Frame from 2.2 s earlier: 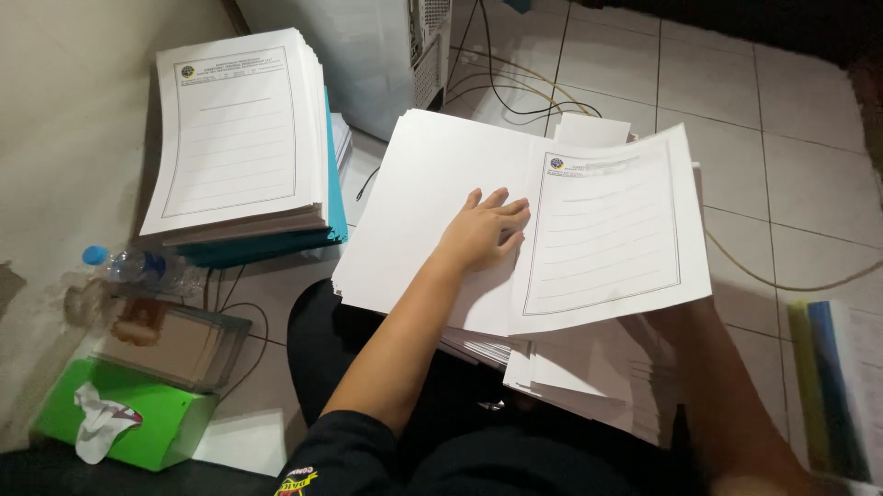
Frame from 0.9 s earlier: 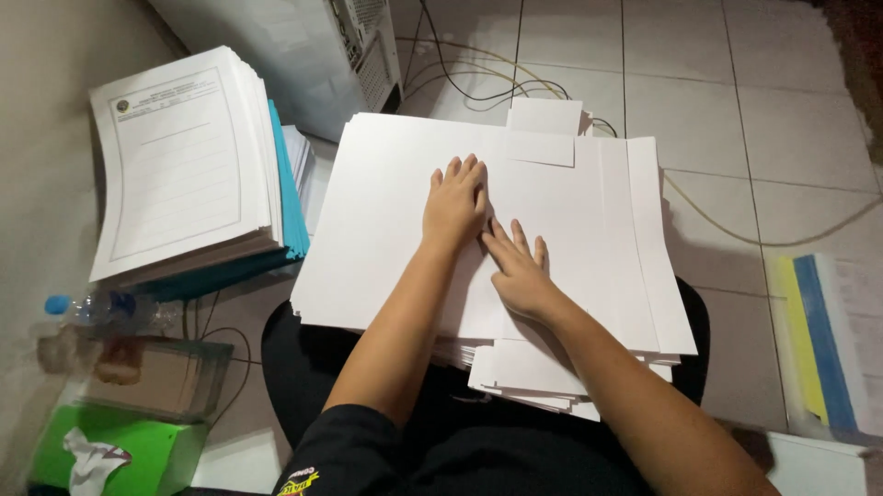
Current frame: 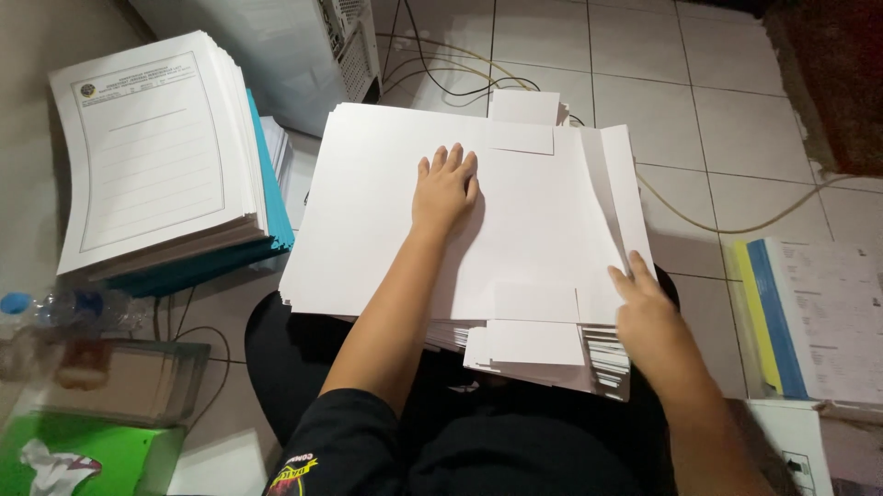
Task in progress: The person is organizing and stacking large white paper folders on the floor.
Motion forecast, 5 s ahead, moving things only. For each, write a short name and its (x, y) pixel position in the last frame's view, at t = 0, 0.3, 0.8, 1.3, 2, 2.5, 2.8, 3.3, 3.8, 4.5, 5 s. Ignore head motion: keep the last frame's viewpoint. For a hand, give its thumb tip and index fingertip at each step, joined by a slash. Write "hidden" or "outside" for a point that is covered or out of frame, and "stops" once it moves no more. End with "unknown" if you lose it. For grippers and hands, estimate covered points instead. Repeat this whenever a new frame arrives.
white paper folder with printed cover: (469, 218) (467, 215) (474, 217) (473, 213) (477, 217) (478, 214) (478, 215) (480, 226) (489, 219) stops
left hand: (473, 179)/(474, 156) (482, 183)/(479, 156) (499, 188)/(482, 155) (499, 189)/(482, 156) (490, 185)/(481, 158) (489, 181)/(481, 153) (475, 178)/(467, 153) (471, 178)/(466, 152) (470, 171)/(468, 147) (492, 203)/(479, 173) (495, 154)/(482, 128)
right hand: (638, 311)/(613, 278) (604, 271)/(618, 247) (576, 154)/(588, 133) (553, 293)/(557, 242) (553, 335)/(563, 333) (500, 268)/(517, 229) (497, 175)/(524, 150) (481, 132)/(503, 115) (554, 172)/(590, 158) (562, 183)/(598, 168) (564, 185)/(600, 170)

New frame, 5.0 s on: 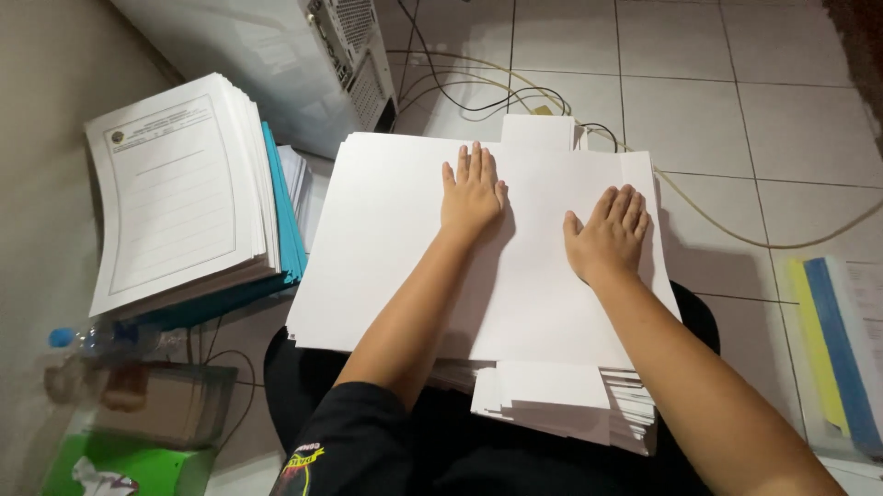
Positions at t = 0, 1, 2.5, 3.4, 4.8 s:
white paper folder with printed cover: (171, 190) (171, 190) (171, 190) (171, 190) (506, 245)
left hand: (500, 181)/(487, 153) (478, 234)/(469, 204) (501, 157)/(489, 134) (295, 246)/(268, 218) (471, 245)/(470, 221)
right hand: (573, 212)/(615, 194) (520, 263)/(553, 223) (543, 206)/(584, 188) (431, 289)/(445, 242) (634, 306)/(634, 275)

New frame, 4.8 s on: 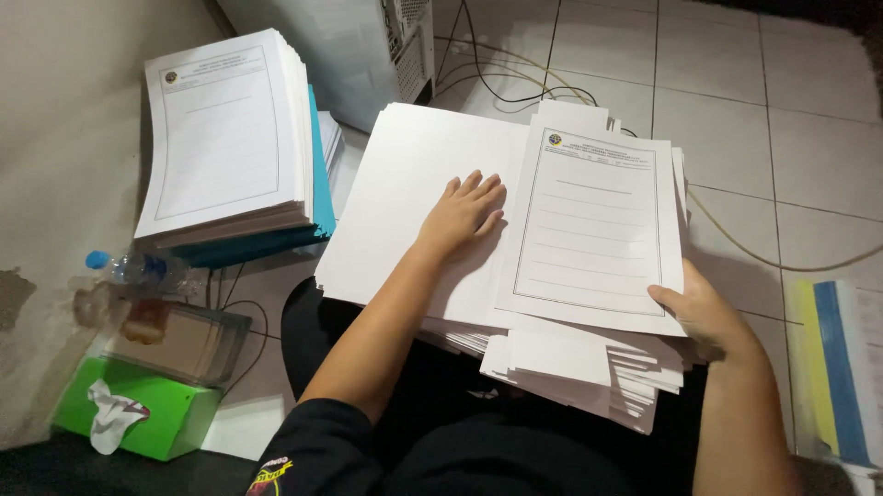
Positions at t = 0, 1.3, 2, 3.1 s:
white paper folder with printed cover: (531, 223) (524, 231) (515, 214) (518, 227)
left hand: (500, 217)/(501, 195) (507, 230)/(503, 204) (488, 221)/(505, 192) (483, 204)/(485, 173)
right hand: (651, 289)/(653, 263) (651, 273)/(666, 235) (511, 220)/(517, 200) (496, 205)/(495, 168)

